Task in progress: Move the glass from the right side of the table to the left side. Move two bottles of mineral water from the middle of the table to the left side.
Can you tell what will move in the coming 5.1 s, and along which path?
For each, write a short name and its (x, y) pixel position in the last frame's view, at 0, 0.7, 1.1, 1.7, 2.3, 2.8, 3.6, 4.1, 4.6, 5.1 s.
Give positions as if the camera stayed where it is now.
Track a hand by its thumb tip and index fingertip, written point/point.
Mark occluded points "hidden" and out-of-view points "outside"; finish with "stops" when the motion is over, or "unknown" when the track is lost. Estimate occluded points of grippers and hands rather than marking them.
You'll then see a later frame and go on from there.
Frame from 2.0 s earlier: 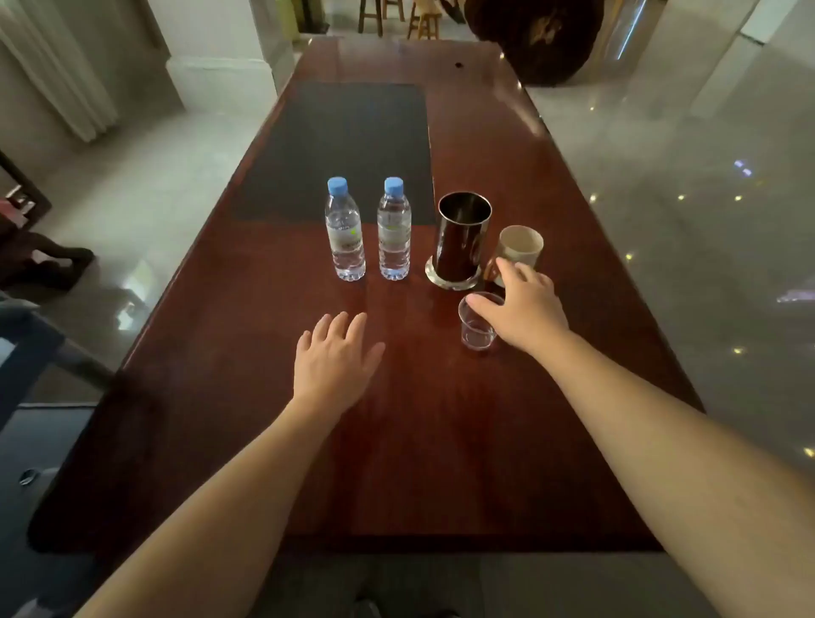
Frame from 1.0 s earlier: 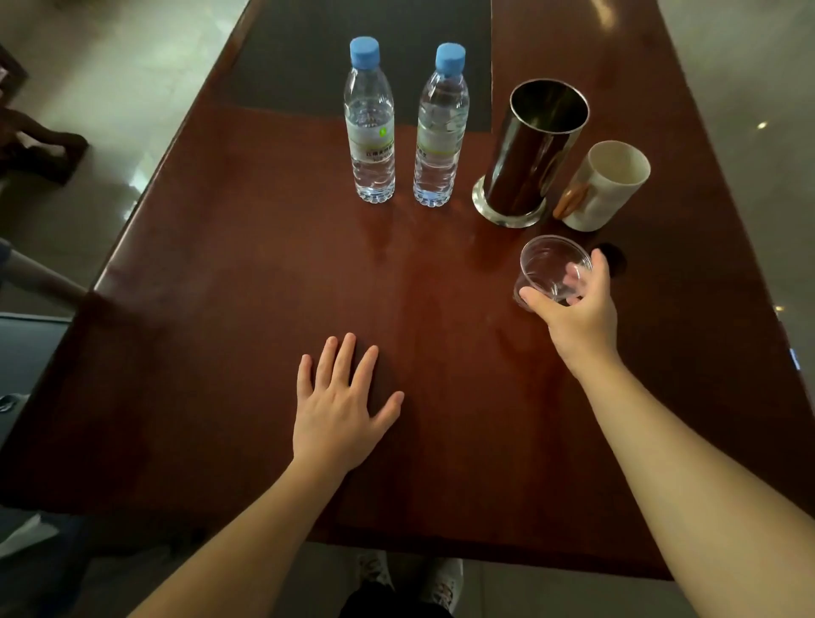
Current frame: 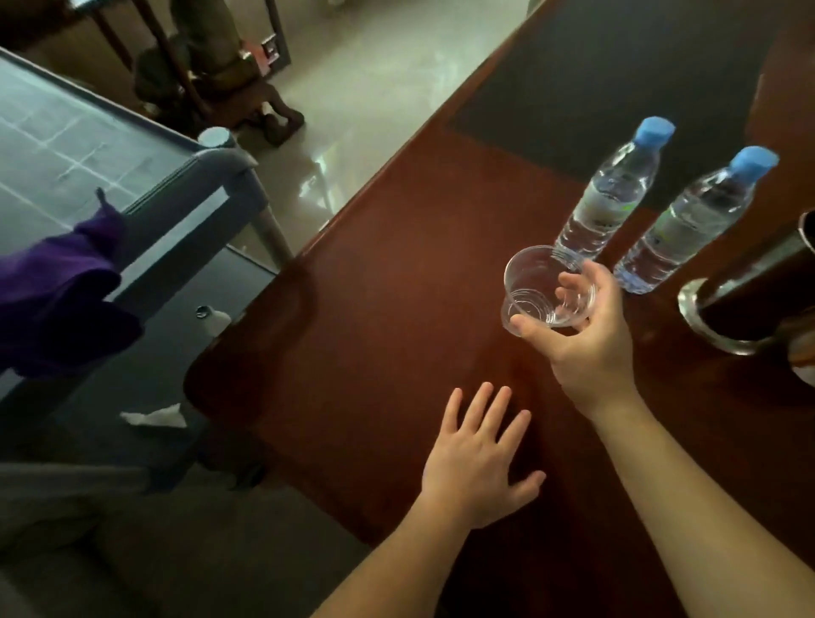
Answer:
clear plastic cup: (545, 292) (401, 286) stops
water bottle with blue cap: (611, 195) (611, 195) (611, 195) (611, 195) (611, 195) (611, 195) (606, 186) (391, 128) (227, 227) (220, 313)
water bottle with blue cap: (688, 224) (688, 224) (688, 224) (688, 224) (688, 224) (688, 224) (684, 222) (542, 160) (384, 170) (308, 203)
left hand: (542, 471)/(524, 407) (539, 471)/(525, 394) (542, 472)/(528, 399) (598, 394)/(579, 327) (664, 329)/(636, 260) (639, 229)/(580, 169) (634, 202)/(600, 160) (426, 145)/(378, 101) (268, 241)/(206, 207) (256, 313)/(188, 287)
right hand: (515, 319)/(574, 260) (383, 316)/(422, 255) (416, 324)/(449, 259) (715, 344)/(760, 290) (782, 354)/outside (697, 237)/(767, 230) (659, 203)/(704, 197) (512, 152)/(540, 136) (351, 172)/(382, 140) (271, 212)/(298, 181)

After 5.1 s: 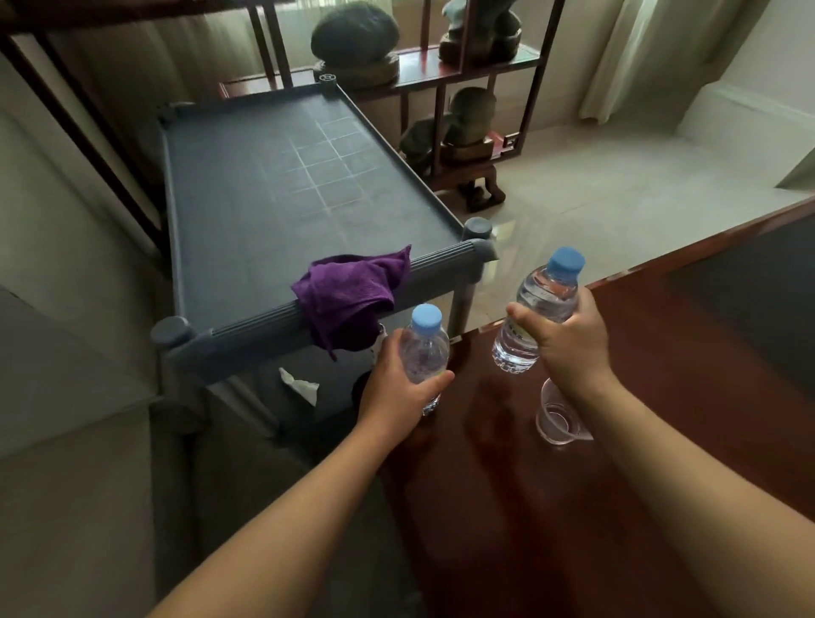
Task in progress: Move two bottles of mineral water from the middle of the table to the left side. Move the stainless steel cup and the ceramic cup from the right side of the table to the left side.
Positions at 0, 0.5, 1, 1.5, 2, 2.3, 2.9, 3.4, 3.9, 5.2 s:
water bottle with blue cap: (537, 312) (488, 334) (485, 339) (479, 349) stops
stainless steel cup: outside outside outside outside outside outside outside outside outside (608, 291)
left hand: (454, 373)/(416, 329) (447, 380)/(409, 336) (452, 380)/(410, 324) (542, 337)/(520, 295) outside outside outside outside outside (675, 318)/(601, 257)
right hand: (508, 308)/(538, 293) (460, 332)/(493, 311) (455, 345)/(492, 314) (568, 345)/(597, 306) outside outside outside outside outside (782, 380)/outside

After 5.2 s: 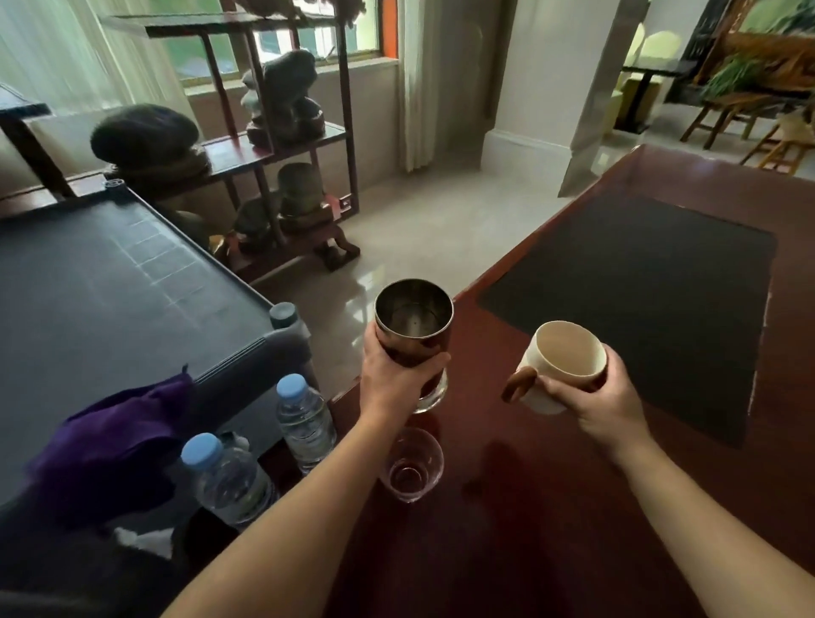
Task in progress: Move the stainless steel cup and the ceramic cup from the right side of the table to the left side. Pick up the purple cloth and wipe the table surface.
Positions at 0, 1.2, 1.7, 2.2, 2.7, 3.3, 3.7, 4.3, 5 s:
stainless steel cup: (415, 338) (396, 362) stops
cream ceramic mug: (560, 366) (458, 338) stops
purple cloth: (108, 452) (108, 452) (108, 452) (108, 452) (108, 452) (108, 452) (138, 449) (69, 402) (253, 442)
left hand: (450, 358)/(388, 316) (422, 388)/(367, 347) (420, 385)/(353, 345) (414, 358)/(372, 336) (328, 416)/(282, 379) (53, 469)/outside (65, 404)/(67, 447) (6, 365)/(22, 340) (224, 391)/(244, 383)
right hand: (537, 383)/(572, 342) (436, 346)/(469, 324) (450, 367)/(494, 331) (470, 347)/(486, 325) (414, 386)/(428, 337) (137, 401)/(173, 341) (90, 410)/(119, 370) (9, 350)/(40, 373) (264, 409)/(245, 413)

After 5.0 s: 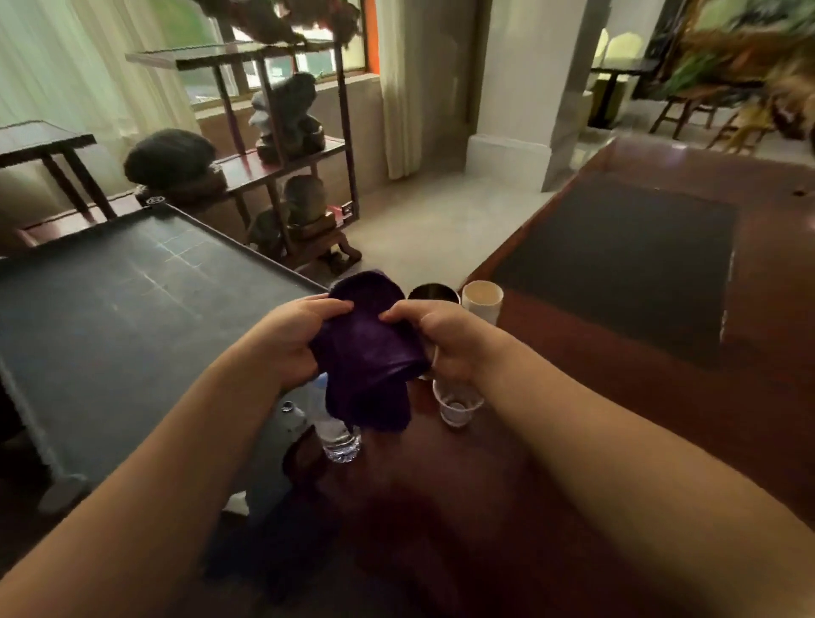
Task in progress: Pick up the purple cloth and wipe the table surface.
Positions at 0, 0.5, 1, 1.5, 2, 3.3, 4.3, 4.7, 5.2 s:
purple cloth: (368, 352) (608, 476) (678, 586) outside outside outside (596, 486) (774, 576) (640, 435)
left hand: (354, 311)/(368, 303) (621, 438)/(642, 437) (708, 538)/(718, 539) (557, 532)/(535, 486) (563, 534)/(537, 486) (562, 536)/(536, 490) (558, 537)/(533, 495) (579, 527)/(534, 497) (569, 525)/(533, 498)
right hand: (381, 321)/(368, 326) (643, 459)/(642, 462) (726, 594)/(701, 555) outside outside outside (591, 482)/(593, 454) (763, 558)/(786, 537) (656, 427)/(660, 406)

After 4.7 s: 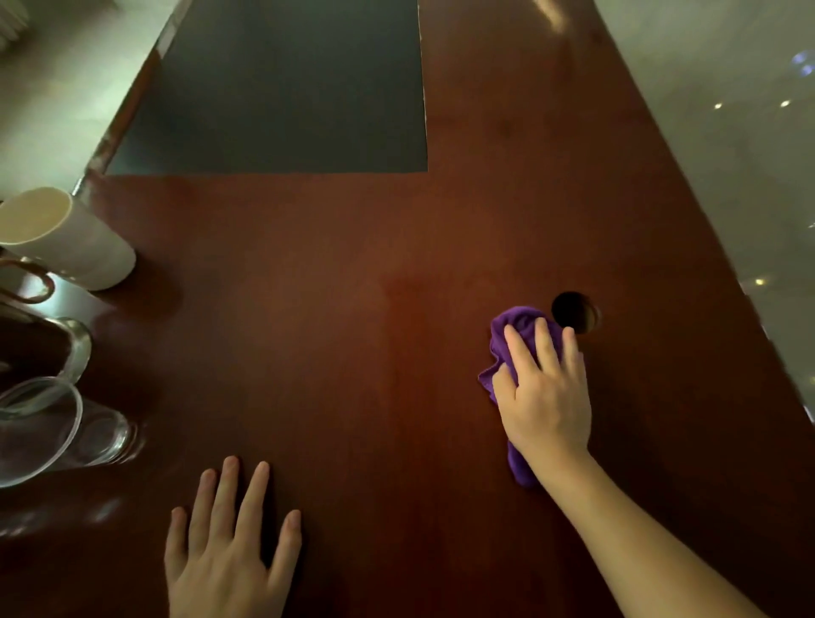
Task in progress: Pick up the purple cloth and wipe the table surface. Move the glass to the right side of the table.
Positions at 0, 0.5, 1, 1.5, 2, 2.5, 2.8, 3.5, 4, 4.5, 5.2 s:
purple cloth: (522, 370) (359, 305) (348, 266) (452, 290) (238, 308) (488, 264) (498, 330) (521, 493) hidden hidden hidden
left hand: (300, 506)/(266, 473) (297, 503)/(265, 476) (293, 501)/(265, 473) (293, 492)/(259, 470) (296, 499)/(267, 483) (300, 505)/(265, 476) (303, 507)/(264, 471) (286, 524)/(255, 473) (291, 522)/(262, 471) (294, 529)/(269, 478) (296, 525)/(258, 466)
right hand: (506, 371)/(519, 334) (358, 302)/(358, 266) (333, 266)/(337, 229) (428, 292)/(450, 260) (212, 331)/(209, 293) (474, 256)/(487, 231) (483, 325)/(493, 293) (501, 508)/(507, 456) (340, 501)/(379, 424) (108, 483)/(134, 371) (19, 498)/(49, 395)

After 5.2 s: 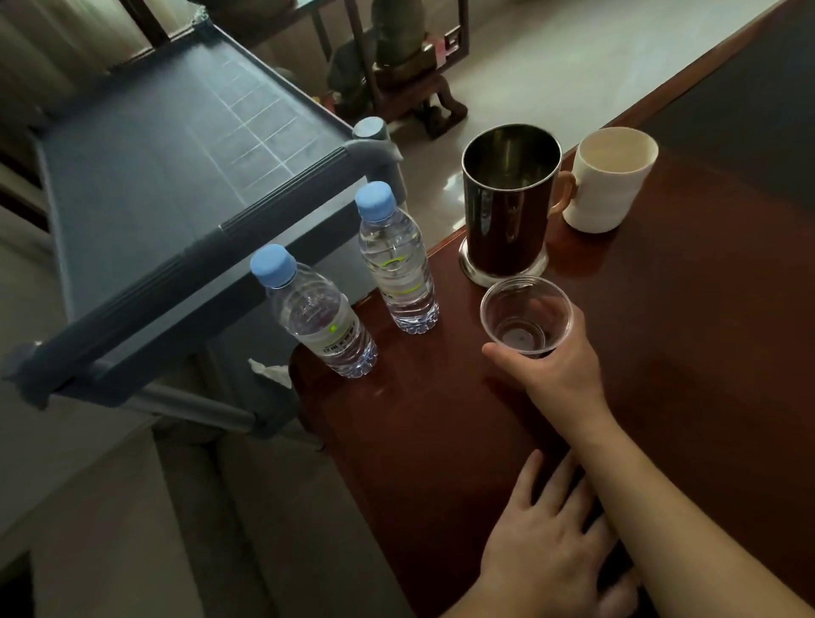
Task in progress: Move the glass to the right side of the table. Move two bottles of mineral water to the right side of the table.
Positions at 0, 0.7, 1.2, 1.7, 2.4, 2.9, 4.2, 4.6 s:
clear plastic cup: (525, 320) (574, 320) (759, 388) outside outside outside outside outside
left hand: (634, 580)/(627, 489) (630, 577)/(624, 500) (623, 570)/(612, 493) (641, 579)/(619, 490) (652, 584)/(622, 486) (654, 588)/(623, 488) outside (531, 392)/(482, 338)
right hand: (485, 350)/(538, 294) (544, 351)/(608, 302) (735, 423)/outside outside outside outside outside (729, 406)/(771, 336)

